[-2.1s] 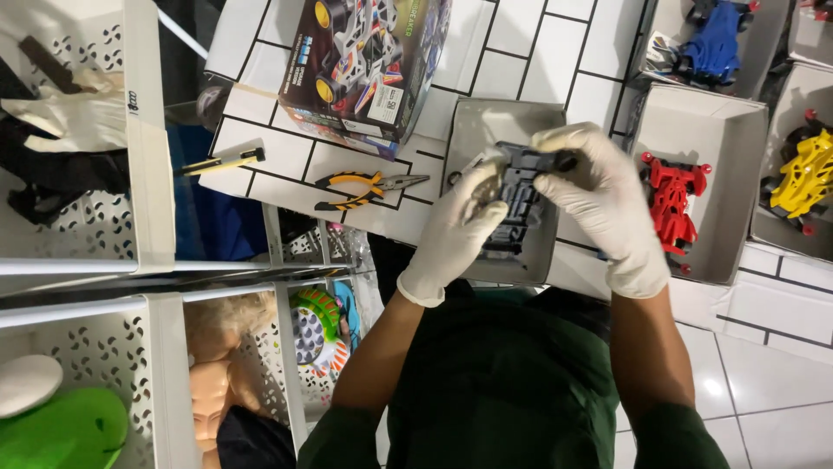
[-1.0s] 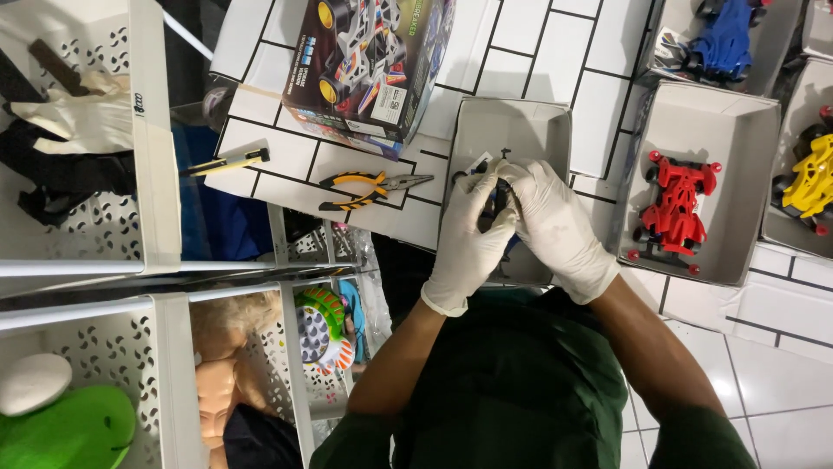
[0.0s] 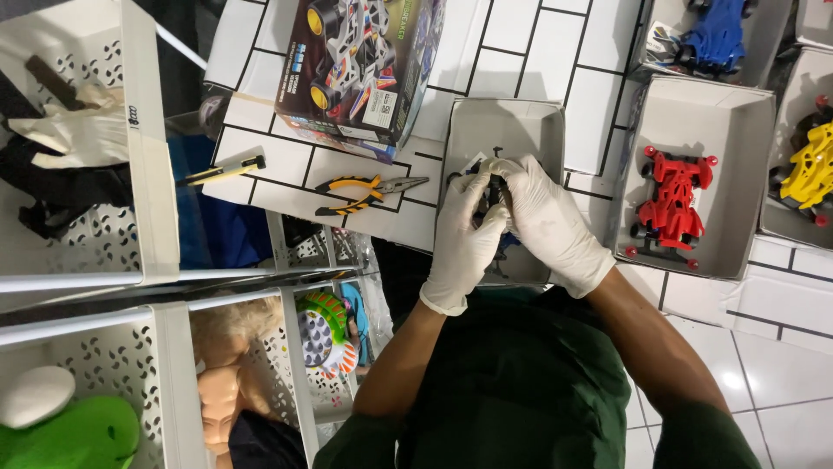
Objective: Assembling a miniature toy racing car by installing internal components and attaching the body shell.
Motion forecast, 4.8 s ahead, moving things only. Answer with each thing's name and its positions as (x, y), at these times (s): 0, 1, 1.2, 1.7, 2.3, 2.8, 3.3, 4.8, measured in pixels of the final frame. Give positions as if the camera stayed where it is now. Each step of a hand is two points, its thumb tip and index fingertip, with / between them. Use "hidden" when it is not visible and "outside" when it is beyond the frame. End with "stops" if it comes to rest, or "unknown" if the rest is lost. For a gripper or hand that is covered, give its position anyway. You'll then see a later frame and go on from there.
black chassis of blue toy car: (493, 206) (493, 206) (489, 210) (491, 212) (489, 203) (494, 206) (515, 187) (491, 237)
grey box tray of blue car kit: (502, 190) (502, 190) (502, 190) (502, 190) (502, 190) (502, 190) (502, 190) (513, 155)
left hand: (501, 209)/(489, 163) (501, 207)/(490, 171) (495, 202)/(493, 175) (488, 199)/(480, 162) (488, 205)/(482, 172) (493, 204)/(487, 168) (520, 193)/(488, 140) (462, 211)/(434, 162)
right hand: (490, 197)/(489, 174) (489, 193)/(498, 179) (484, 190)/(489, 185) (532, 164)/(530, 141) (511, 181)/(513, 177) (507, 185)/(511, 181) (549, 171)/(542, 142) (572, 55)/(553, 62)

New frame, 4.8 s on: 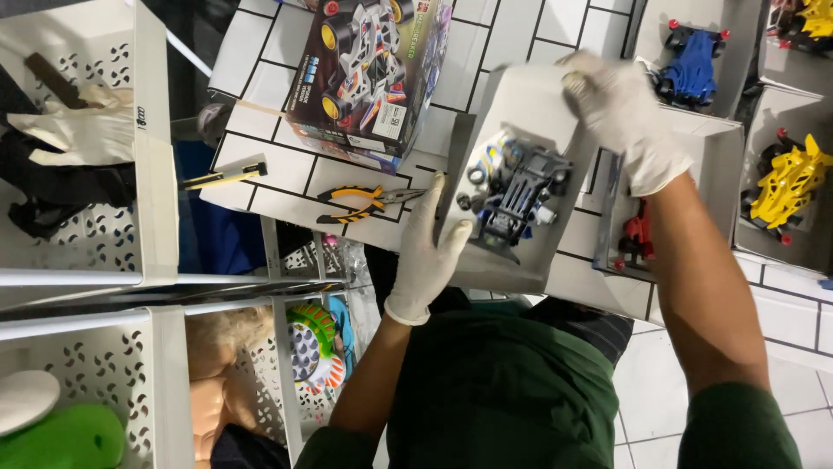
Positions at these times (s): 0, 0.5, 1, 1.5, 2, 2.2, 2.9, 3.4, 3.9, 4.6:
grey box tray of blue car kit: (517, 169) (484, 222) (491, 220) (496, 214) (500, 210) hidden hidden hidden hidden hidden
box lid with blue car picture: hidden hidden (579, 68) (520, 137) (511, 120) (511, 143) (510, 153) (515, 147) (513, 151) (530, 133)
left hand: (466, 221)/(441, 173) (405, 273)/(410, 231) (427, 262)/(429, 230) (470, 211)/(449, 167) (461, 213)/(453, 173) (465, 231)/(433, 164) (456, 235)/(459, 176) (482, 245)/(476, 177) (491, 240)/(520, 192) (484, 211)/(467, 164)
right hand: (569, 81)/(551, 86) (551, 91)/(537, 82) (684, 26)/(695, 2) (547, 232)/(552, 205) (535, 193)/(542, 162) (534, 229)/(536, 202) (541, 243)/(542, 210) (533, 256)/(589, 191) (539, 256)/(569, 195) (548, 243)/(595, 186)

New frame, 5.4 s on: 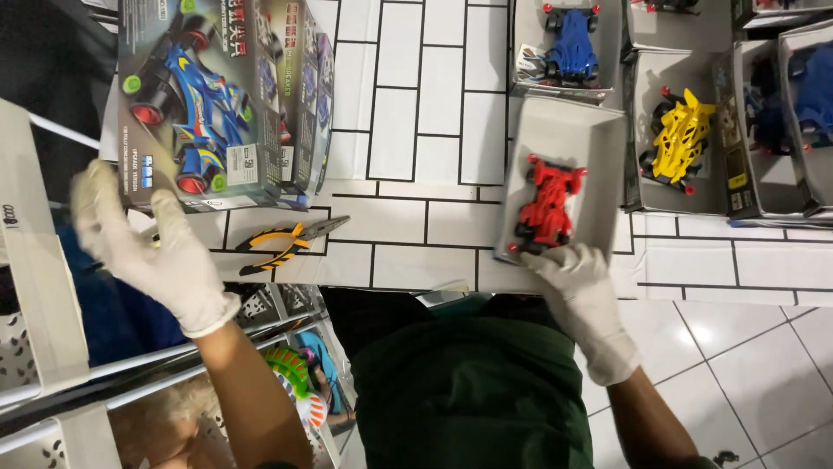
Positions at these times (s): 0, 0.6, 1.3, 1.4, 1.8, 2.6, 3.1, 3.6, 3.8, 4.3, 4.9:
grey box tray of red car kit: (562, 182) (464, 201) stops
red toy car body shell: (548, 203) (548, 203) (452, 222) (454, 220) (463, 223) (462, 220) (458, 225) (459, 225) (470, 216) (474, 213) (462, 196)
left hand: (153, 195)/(94, 170) (434, 250)/(420, 211) (454, 238)/(435, 209) (458, 235)/(439, 206) (474, 229)/(450, 192) (467, 218)/(452, 223) (462, 213)/(445, 227) (462, 213)/(445, 226) (474, 212)/(453, 225) (486, 210)/(460, 222) (468, 181)/(449, 198)
right hand: (551, 276)/(523, 254) (493, 239)/(495, 228) (452, 213)/(455, 170) (451, 209)/(458, 171) (459, 220)/(467, 177) (482, 168)/(489, 170) (470, 169)/(473, 162) (469, 172)/(473, 164) (462, 166)/(474, 175) (481, 170)/(483, 165) (482, 174)/(482, 160)

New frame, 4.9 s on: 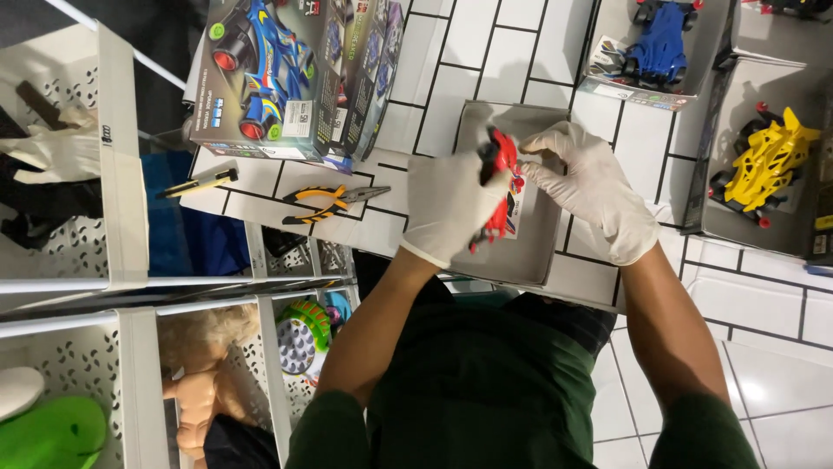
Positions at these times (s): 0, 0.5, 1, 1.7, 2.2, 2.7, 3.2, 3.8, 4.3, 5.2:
red toy car body shell: (498, 182) (464, 131) (447, 134) (457, 123) (457, 125) (449, 126) (458, 137) (456, 134) (459, 135) (427, 136)
left hand: (509, 169)/(487, 184) (485, 133)/(470, 144) (468, 141)/(456, 151) (469, 144)/(443, 132) (468, 145)/(445, 137) (454, 141)/(435, 137) (466, 149)/(446, 139) (461, 147)/(441, 135) (482, 157)/(452, 136) (474, 158)/(434, 126)
right hand: (529, 167)/(531, 153) (504, 174)/(519, 178) (503, 192)/(510, 176) (494, 187)/(505, 180) (504, 185)/(507, 178) (504, 187)/(510, 169) (500, 172)/(515, 154) (512, 172)/(524, 161) (499, 171)/(504, 166) (533, 193)/(532, 183)

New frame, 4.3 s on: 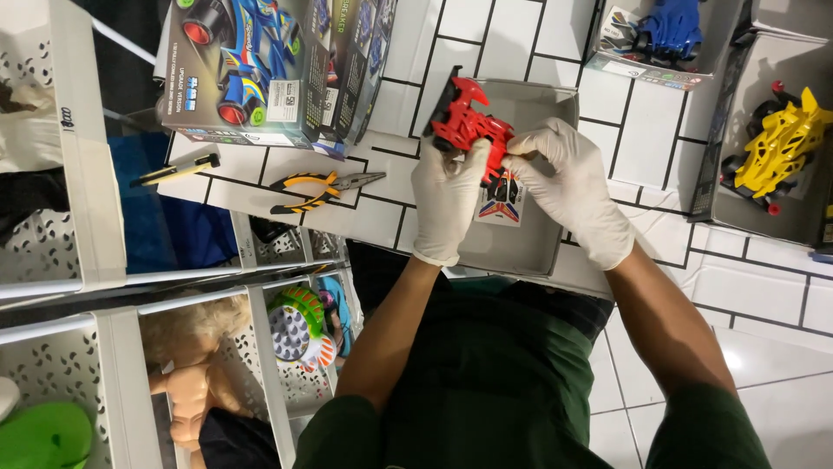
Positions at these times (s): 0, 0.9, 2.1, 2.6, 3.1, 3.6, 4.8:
red toy car body shell: (471, 124) (435, 128) (416, 208) (492, 190) (466, 215) (480, 198) (480, 198)
black chassis of red toy car: hidden hidden (462, 186) (445, 172) (453, 191) (468, 198) (463, 150)
left hand: (486, 142)/(453, 119) (479, 144)/(435, 107) (448, 142)/(469, 124) (416, 144)/(446, 131) (435, 154)/(460, 145) (462, 154)/(473, 154) (481, 187)/(469, 169)
right hand: (504, 157)/(510, 152) (539, 181)/(539, 169) (482, 238)/(509, 188) (515, 229)/(551, 187) (483, 206)/(492, 184) (470, 200)/(485, 208) (581, 185)/(554, 169)

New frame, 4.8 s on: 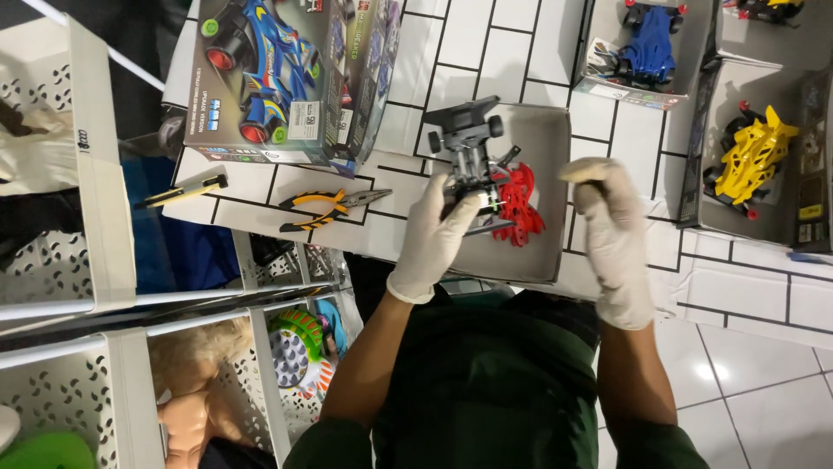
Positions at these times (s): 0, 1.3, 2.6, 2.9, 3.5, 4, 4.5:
black chassis of red toy car: (471, 163) (501, 160) (488, 170) stops
metal axle with small black wheels: hidden hidden (524, 242) (514, 233) (504, 223) (507, 225) (510, 227)
left hand: (488, 198)/(474, 182) (505, 194)/(481, 203) (531, 219)/(531, 211) (500, 212)/(510, 186) (523, 224)/(518, 215) (466, 196)/(475, 192) (524, 228)/(507, 212)
right hand: (584, 191)/(556, 178) (556, 201)/(568, 197) (551, 198)/(547, 197) (513, 228)/(520, 211) (503, 238)/(502, 241) (543, 222)/(536, 192) (511, 229)/(516, 218)

